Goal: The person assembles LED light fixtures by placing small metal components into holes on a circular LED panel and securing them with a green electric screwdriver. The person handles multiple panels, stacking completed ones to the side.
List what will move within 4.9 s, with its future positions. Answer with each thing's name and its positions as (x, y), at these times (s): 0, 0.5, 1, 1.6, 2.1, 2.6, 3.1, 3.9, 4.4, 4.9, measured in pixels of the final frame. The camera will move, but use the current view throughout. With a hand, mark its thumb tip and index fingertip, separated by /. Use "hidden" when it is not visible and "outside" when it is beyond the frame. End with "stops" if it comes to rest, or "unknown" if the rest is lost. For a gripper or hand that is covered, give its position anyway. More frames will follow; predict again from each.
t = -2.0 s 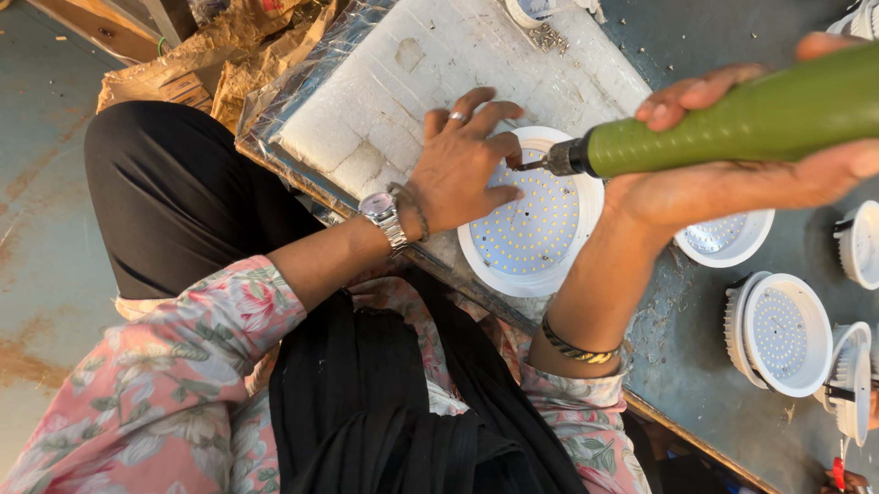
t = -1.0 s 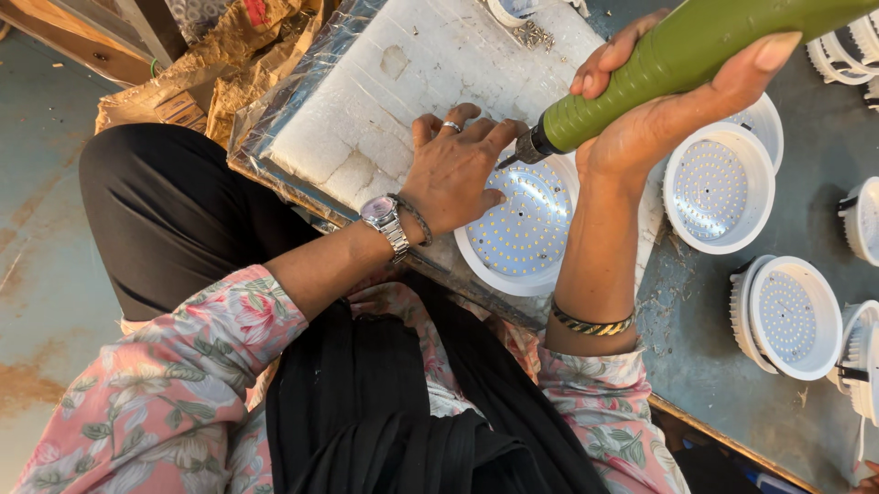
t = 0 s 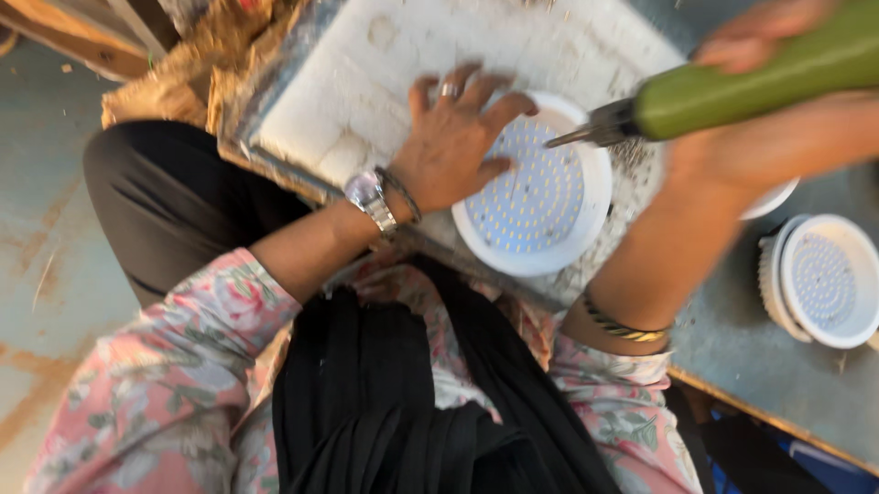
green electric screwdriver: (742, 88) (728, 176) (735, 188) (689, 212) (676, 200) (675, 205) (667, 220) (687, 188) (746, 54) (721, 71)
round white LED light fixture: (530, 184) (535, 166) (535, 166) (535, 166) (533, 164) (529, 165) (519, 171) (535, 172) (529, 189) (528, 193)
small metal screw: hidden hidden (565, 146) (497, 212) (497, 199) (482, 197) (473, 201) hidden hidden hidden
left hand: (507, 173)/(530, 120) (486, 220)/(487, 220) (531, 179)/(511, 167) (497, 229)/(480, 213) (496, 231)/(488, 209) (478, 241)/(491, 196) (473, 239)/(487, 173) (480, 228)/(501, 178) (492, 141)/(504, 118) (493, 141)/(508, 122)
right hand: outside/(807, 38) outside/(776, 152) outside/(787, 172) (868, 283)/(727, 209) (835, 311)/(711, 179) (800, 314)/(709, 151) (781, 328)/(728, 144) (836, 300)/(704, 140) outside/(763, 1) (819, 120)/(728, 26)

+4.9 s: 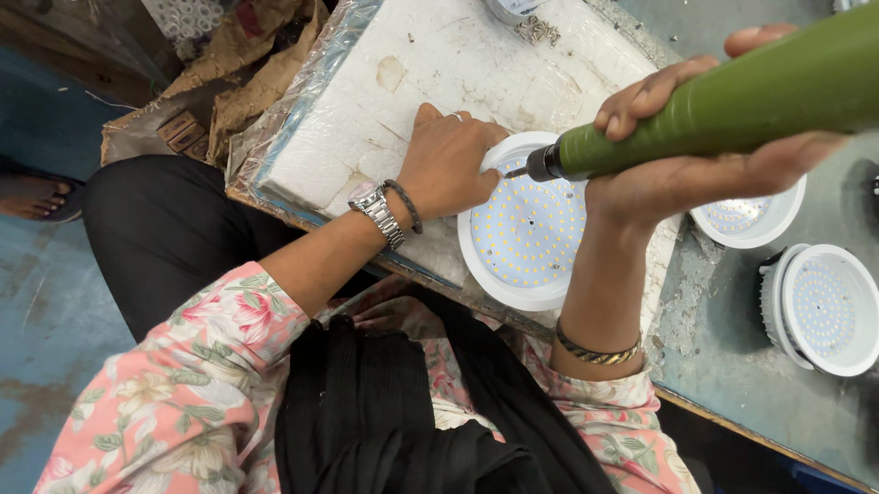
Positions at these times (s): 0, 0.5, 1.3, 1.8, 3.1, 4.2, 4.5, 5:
green electric screwdriver: (721, 107) (789, 107) (811, 125) outside outside outside outside outside
round white LED light fixture: (532, 221) (531, 222) (523, 219) (511, 227) (529, 198) stops
left hand: (492, 172)/(506, 152) (526, 166)/(525, 137) (554, 179)/(561, 141) (556, 183)/(563, 146) (548, 171)/(546, 127) (540, 183)/(553, 117) (540, 183)/(551, 124) (538, 184)/(546, 125)
right hand: (829, 157)/(724, 60) outside/(794, 59) outside/(820, 87) outside/(785, 96) outside outside/(849, 155) outside/(866, 157) outside/(812, 156)

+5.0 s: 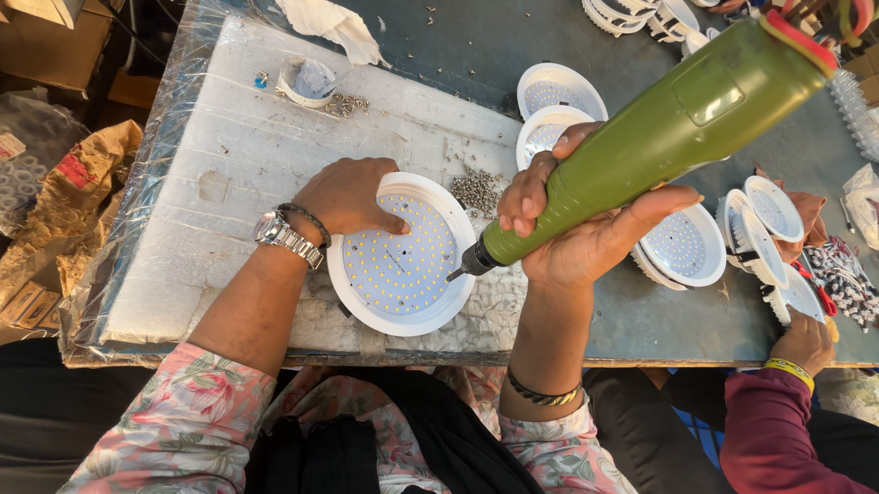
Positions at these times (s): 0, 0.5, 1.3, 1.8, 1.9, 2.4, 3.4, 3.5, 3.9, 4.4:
green electric screwdriver: (652, 144) (643, 153) (637, 156) (635, 156) (636, 155) (634, 157) (592, 209) (591, 208) (585, 204) (577, 212)
right hand: (708, 202)/(560, 164) (689, 203)/(551, 175) (678, 211)/(548, 181) (677, 207)/(550, 178) (676, 207)/(549, 178) (674, 213)/(546, 179) (678, 247)/(577, 183) (678, 244)/(577, 181) (673, 238)/(572, 181) (682, 226)/(567, 196)

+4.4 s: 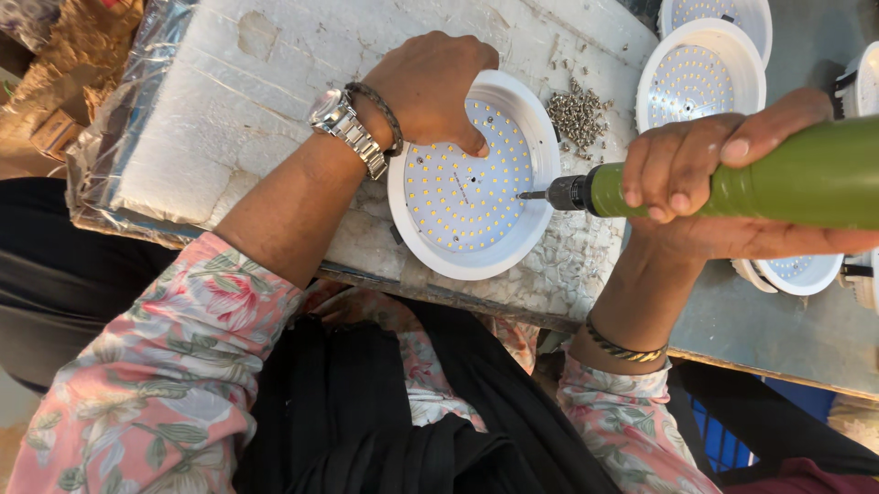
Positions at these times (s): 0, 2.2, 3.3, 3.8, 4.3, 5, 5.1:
round white LED light fixture: (474, 174) (464, 153) (809, 201) stops
round white LED light fixture: (700, 85) (700, 85) (700, 85) (657, 108) (468, 173) (459, 185) (458, 187)
left hand: (476, 155)/(480, 85) (502, 66)/(493, 70) outside/(506, 15) outside (441, 242)/(434, 189) (465, 277)/(444, 200) (465, 275)/(444, 201)
right hand: outside/(750, 152) (689, 55)/(762, 8) (751, 184)/(779, 180) (720, 146)/(739, 124) (548, 157)/(567, 125) (448, 283)/(480, 226) (444, 288)/(477, 230)

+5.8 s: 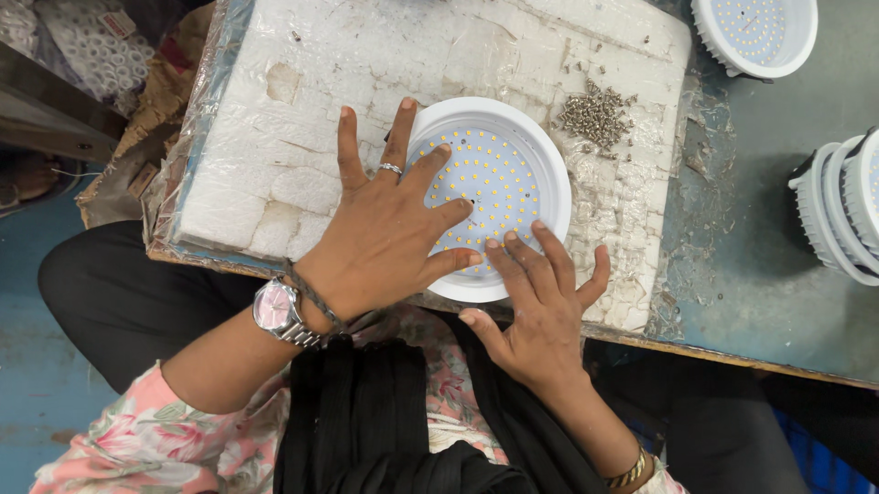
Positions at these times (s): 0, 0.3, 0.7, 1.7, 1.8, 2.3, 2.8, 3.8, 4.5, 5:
left hand: (476, 260)/(464, 212) (472, 258)/(460, 215) (475, 269)/(467, 205) (471, 292)/(464, 208) (471, 293)/(465, 208) (472, 294)/(465, 209) (472, 294)/(463, 210) (480, 230)/(478, 174) (589, 101)/(621, 99) (594, 114)/(617, 123)
right hand: (456, 312)/(492, 245) (454, 312)/(490, 244) (467, 304)/(496, 237) (465, 307)/(498, 237) (465, 307)/(498, 237) (463, 309)/(498, 239) (478, 311)/(532, 229) (558, 282)/(605, 243) (596, 249)/(575, 242) (604, 244)/(582, 234)

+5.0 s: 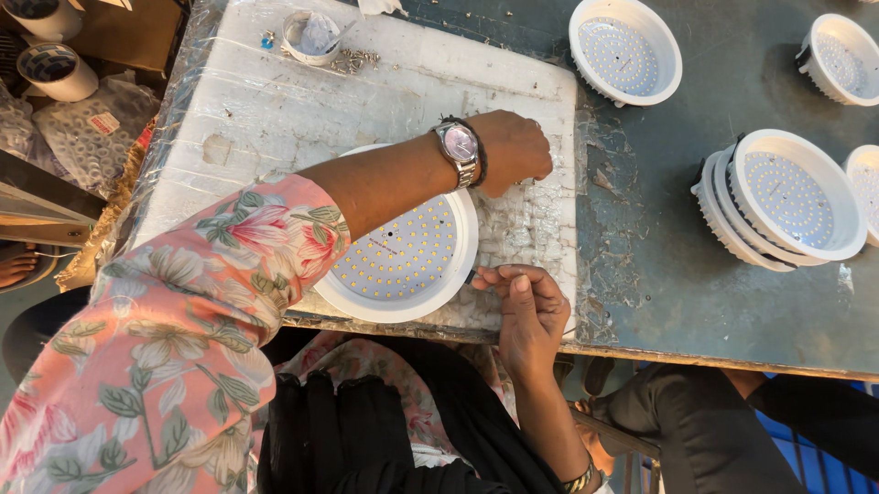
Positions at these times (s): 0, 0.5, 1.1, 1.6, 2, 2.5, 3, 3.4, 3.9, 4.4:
green electric screwdriver: hidden hidden hidden hidden (630, 96) (665, 148) (691, 62) (587, 15) outside (605, 53)
round white LED light fixture: (393, 236) (393, 236) (393, 236) (393, 236) (393, 236) (393, 236) (393, 236) (393, 236) (393, 236) (396, 267)
pinch of small metal screws: hidden hidden hidden hidden (306, 265) (322, 277) stops
left hand: (500, 173)/(521, 177) (526, 149)/(523, 151) (544, 170)/(538, 173) (380, 181)/(381, 177) (370, 183)/(368, 185) (431, 138)/(434, 142) (480, 123)/(469, 117) (411, 106)/(399, 112) (409, 108)/(409, 128) (388, 231)/(352, 226)
right hand: (521, 279)/(502, 273) (561, 239)/(548, 236) outside unknown

